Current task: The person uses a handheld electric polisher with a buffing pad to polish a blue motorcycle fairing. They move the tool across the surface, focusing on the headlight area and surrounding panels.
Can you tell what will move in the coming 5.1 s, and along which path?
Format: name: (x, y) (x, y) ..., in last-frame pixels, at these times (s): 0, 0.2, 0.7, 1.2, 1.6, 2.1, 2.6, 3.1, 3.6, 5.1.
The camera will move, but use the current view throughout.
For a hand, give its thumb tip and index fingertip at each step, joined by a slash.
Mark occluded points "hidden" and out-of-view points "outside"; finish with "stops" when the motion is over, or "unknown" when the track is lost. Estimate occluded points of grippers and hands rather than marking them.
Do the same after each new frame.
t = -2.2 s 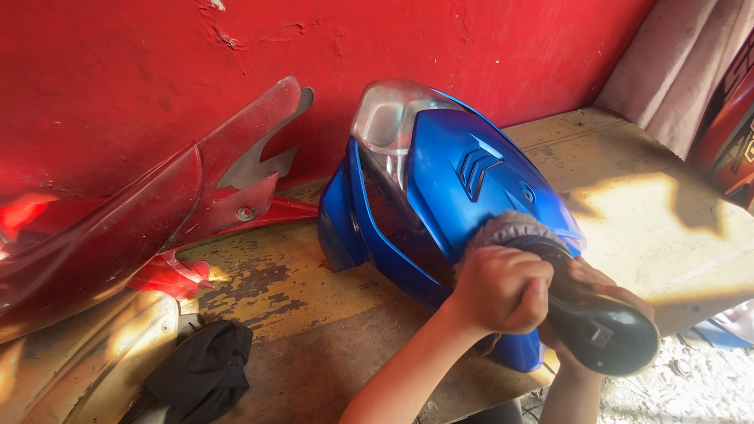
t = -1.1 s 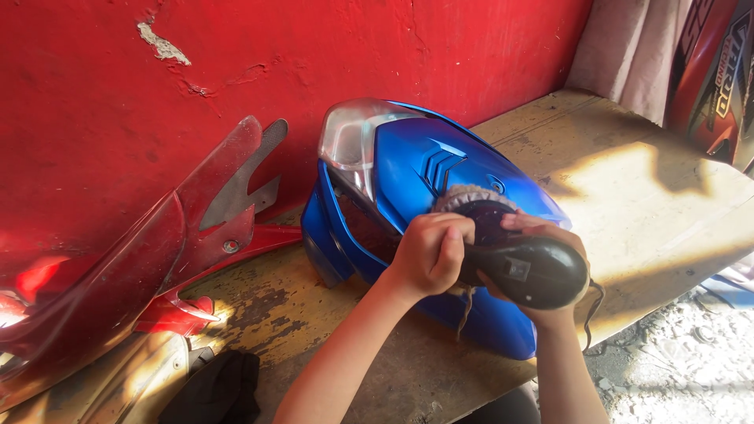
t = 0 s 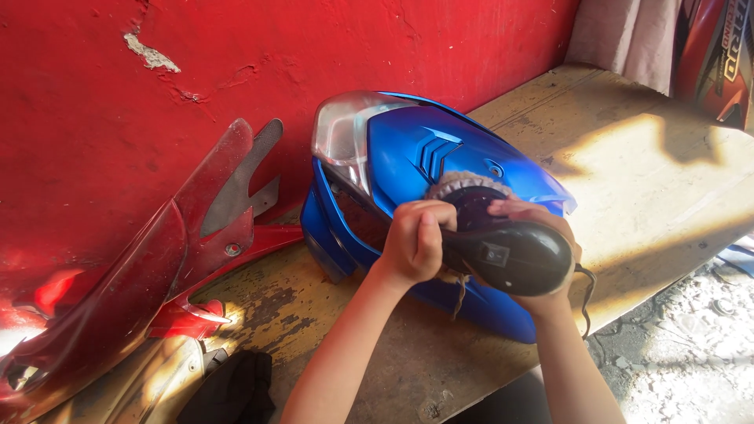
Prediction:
black electric polisher with buffing pad: (491, 236) (460, 216) (442, 203) (424, 198) (411, 196) (390, 186) (388, 190) (427, 192) (456, 197) (493, 212)
left hand: (432, 211)/(435, 232) (395, 194)/(406, 214) (377, 178)/(389, 198) (357, 168)/(373, 192) (334, 169)/(357, 191) (305, 160)/(334, 184) (302, 166)/(332, 185) (352, 157)/(382, 170) (391, 161)/(408, 180) (448, 173)/(460, 189)
right hand: (467, 259)/(508, 213) (448, 235)/(483, 193) (424, 232)/(457, 176) (404, 222)/(440, 165) (388, 227)/(420, 165) (367, 222)/(394, 152) (365, 223)/(385, 157) (401, 216)/(437, 155) (430, 220)/(472, 162) (468, 230)/(513, 181)

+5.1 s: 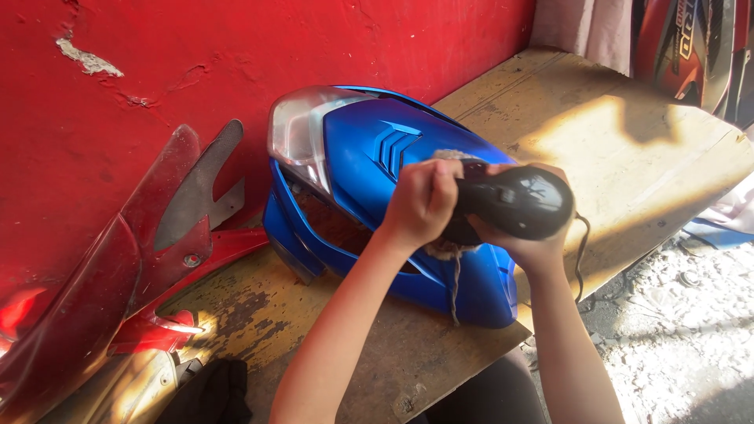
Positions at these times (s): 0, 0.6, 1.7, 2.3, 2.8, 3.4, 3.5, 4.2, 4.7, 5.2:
black electric polisher with buffing pad: (497, 201) (530, 219) (571, 240) (566, 248) (554, 264) (551, 263) (545, 248) (574, 278) (608, 283) (584, 287)
blue motorcycle fairing with headlight: (386, 196) (386, 196) (386, 196) (386, 196) (386, 196) (386, 196) (386, 196) (418, 191) (420, 201) (411, 211)
left hand: (449, 161)/(460, 178) (492, 177)/(492, 198) (552, 205)/(539, 228) (541, 217)/(531, 237) (529, 240)/(515, 256) (510, 238)/(507, 231) (453, 229)/(444, 207) (419, 225)/(399, 222) (384, 225)/(388, 223) (347, 228)/(357, 218)
right hand: (470, 221)/(516, 168) (499, 233)/(553, 187) (544, 256)/(594, 212) (539, 260)/(600, 230) (524, 277)/(586, 246) (524, 275)/(589, 246) (527, 263)/(588, 239) (562, 286)/(609, 265) (610, 300)/(664, 270) (587, 302)/(638, 266)

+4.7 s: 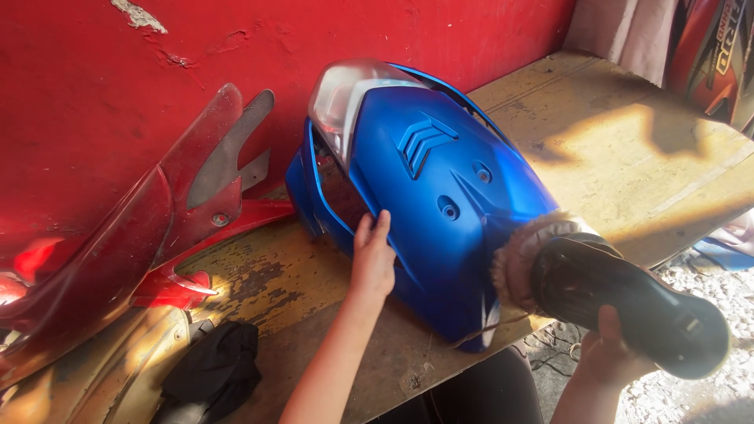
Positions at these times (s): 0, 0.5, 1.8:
black electric polisher with buffing pad: (603, 292) (579, 294) (455, 285)
blue motorcycle fairing with headlight: (422, 192) (411, 202) (380, 198)
left hand: (383, 213)/(388, 211) (345, 213)/(357, 204) (396, 289)/(401, 297)
right hand: (603, 309)/(662, 284) (580, 308)/(636, 277) (480, 286)/(479, 271)

